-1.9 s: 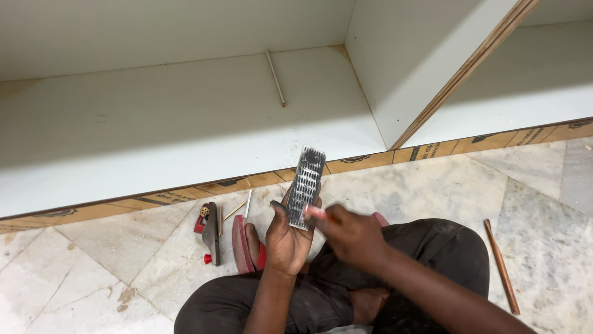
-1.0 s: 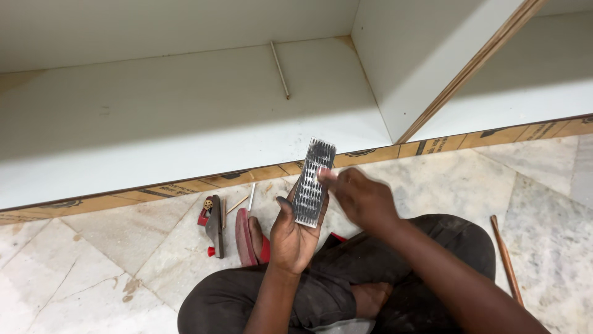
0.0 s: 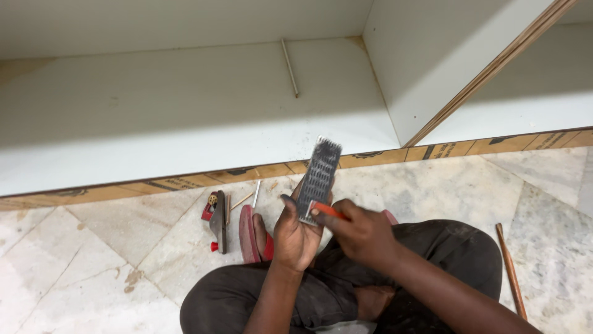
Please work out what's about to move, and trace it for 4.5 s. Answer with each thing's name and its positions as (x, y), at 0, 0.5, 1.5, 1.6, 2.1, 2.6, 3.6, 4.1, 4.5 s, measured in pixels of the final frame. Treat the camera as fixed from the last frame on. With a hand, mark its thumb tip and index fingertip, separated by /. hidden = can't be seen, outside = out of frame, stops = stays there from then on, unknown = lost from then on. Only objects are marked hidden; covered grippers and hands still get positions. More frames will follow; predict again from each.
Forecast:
orange plane blade: (333, 212) (347, 176) (333, 217) (340, 188) (350, 166) (332, 213) (357, 160) (335, 211) (333, 211)
right hand: (331, 220)/(317, 213) (347, 189)/(334, 172) (329, 226)/(314, 216) (339, 200)/(326, 185) (345, 181)/(333, 163) (332, 226)/(316, 214) (354, 174)/(341, 155) (335, 215)/(319, 200) (331, 220)/(314, 210)

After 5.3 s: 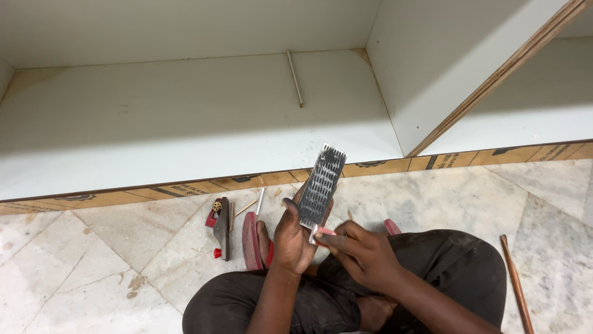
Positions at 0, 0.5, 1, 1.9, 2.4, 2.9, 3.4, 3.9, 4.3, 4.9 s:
dark perforated sharpening plate: (322, 187) (300, 181) (305, 186) (309, 193) (311, 191) (310, 189) (310, 189) (310, 188) (308, 189) (303, 186)
orange plane blade: (334, 236) (369, 243) (365, 246) (338, 226) (338, 224) (333, 223) (332, 221) (332, 219) (333, 225) (317, 230)
left hand: (282, 199)/(315, 178) (270, 206)/(292, 171) (263, 211)/(295, 169) (280, 213)/(301, 172) (291, 219)/(305, 176) (288, 217)/(301, 177) (291, 216)/(301, 177) (289, 212)/(301, 176) (280, 213)/(300, 176) (273, 215)/(292, 176)
right hand: (334, 248)/(322, 233) (379, 227)/(365, 227) (363, 235)/(353, 227) (330, 234)/(329, 215) (330, 230)/(331, 213) (324, 228)/(326, 210) (326, 228)/(326, 211) (326, 222)/(323, 205) (323, 222)/(319, 207) (310, 237)/(306, 217)

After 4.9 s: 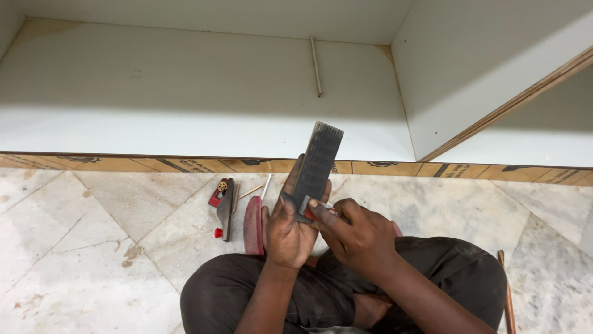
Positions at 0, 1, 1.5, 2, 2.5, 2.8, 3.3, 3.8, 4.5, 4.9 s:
orange plane blade: (324, 219) (353, 175) (327, 210) (342, 186) (349, 182) (352, 174) (331, 208) (346, 199) (340, 211) (350, 192)
left hand: (282, 199)/(303, 161) (288, 205)/(308, 168) (284, 202)/(304, 162) (286, 202)/(304, 168) (286, 202)/(308, 167) (287, 205)/(308, 168) (288, 204)/(309, 164) (285, 203)/(308, 171) (288, 206)/(312, 166) (290, 206)/(312, 169)
right hand: (316, 225)/(315, 205) (340, 182)/(340, 162) (323, 210)/(318, 191) (333, 185)/(332, 169) (334, 184)/(333, 167) (334, 186)/(335, 167) (326, 213)/(324, 198) (337, 197)/(337, 183) (332, 211)/(332, 198) (341, 193)/(339, 178)

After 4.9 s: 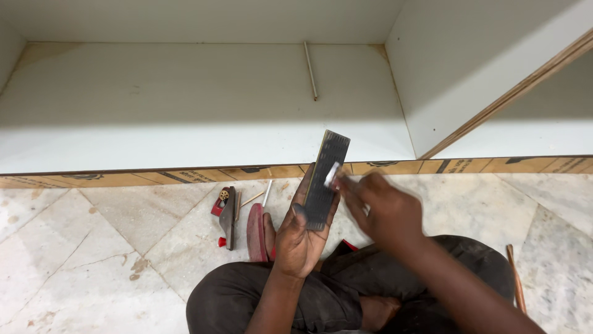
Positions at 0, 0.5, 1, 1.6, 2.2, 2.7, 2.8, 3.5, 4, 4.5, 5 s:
orange plane blade: (353, 193) (357, 187) (356, 189) (338, 204) (359, 175) (335, 223) (339, 209) (346, 198) (349, 196) (343, 210) (358, 184)
right hand: (345, 194)/(341, 180) (349, 189)/(349, 167) (347, 191)/(347, 170) (329, 213)/(327, 196) (348, 186)/(345, 168) (329, 226)/(324, 209) (335, 209)/(332, 190) (336, 197)/(335, 181) (334, 202)/(334, 186) (332, 208)/(333, 195) (345, 191)/(344, 176)

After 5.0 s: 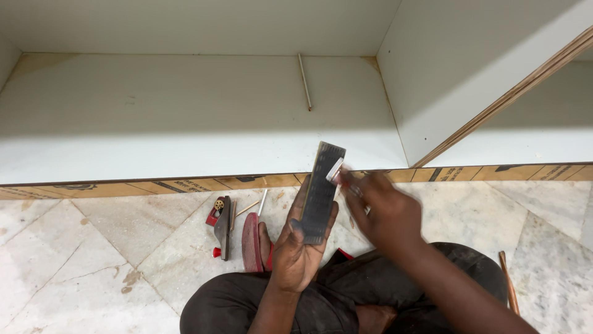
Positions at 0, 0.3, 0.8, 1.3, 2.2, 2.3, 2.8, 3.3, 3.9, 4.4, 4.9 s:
dark perforated sharpening plate: (322, 193) (323, 188) (318, 184) (321, 184) (323, 185) (323, 186) (319, 185) stops
orange plane blade: (354, 189) (347, 197) (333, 223) (354, 184) (353, 192) (354, 192) (339, 221) (344, 205) (332, 223) (350, 187) (334, 221)
right hand: (342, 196)/(341, 181) (333, 205)/(333, 185) (326, 227)/(325, 210) (341, 192)/(340, 173) (344, 196)/(344, 174) (344, 196)/(345, 175) (331, 225)/(328, 205) (333, 211)/(331, 193) (325, 229)/(324, 216) (338, 195)/(337, 180) (327, 227)/(323, 212)

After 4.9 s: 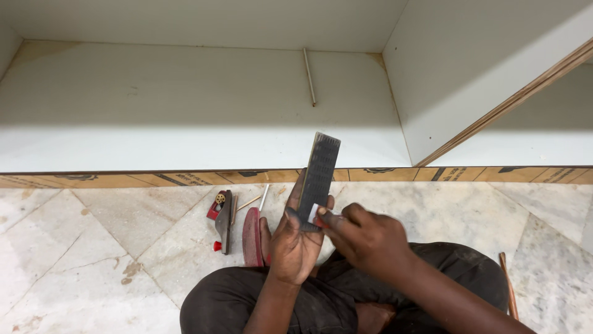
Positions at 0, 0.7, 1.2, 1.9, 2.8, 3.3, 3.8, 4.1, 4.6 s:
orange plane blade: (335, 221) (335, 218) (354, 182) (354, 176) (338, 208) (353, 179) (337, 224) (337, 216) (353, 194)
right hand: (328, 227)/(325, 212) (330, 223)/(325, 206) (342, 193)/(340, 176) (341, 187)/(340, 171) (331, 209)/(331, 193) (341, 186)/(339, 171) (329, 225)/(328, 210) (331, 227)/(327, 209) (345, 200)/(342, 182)

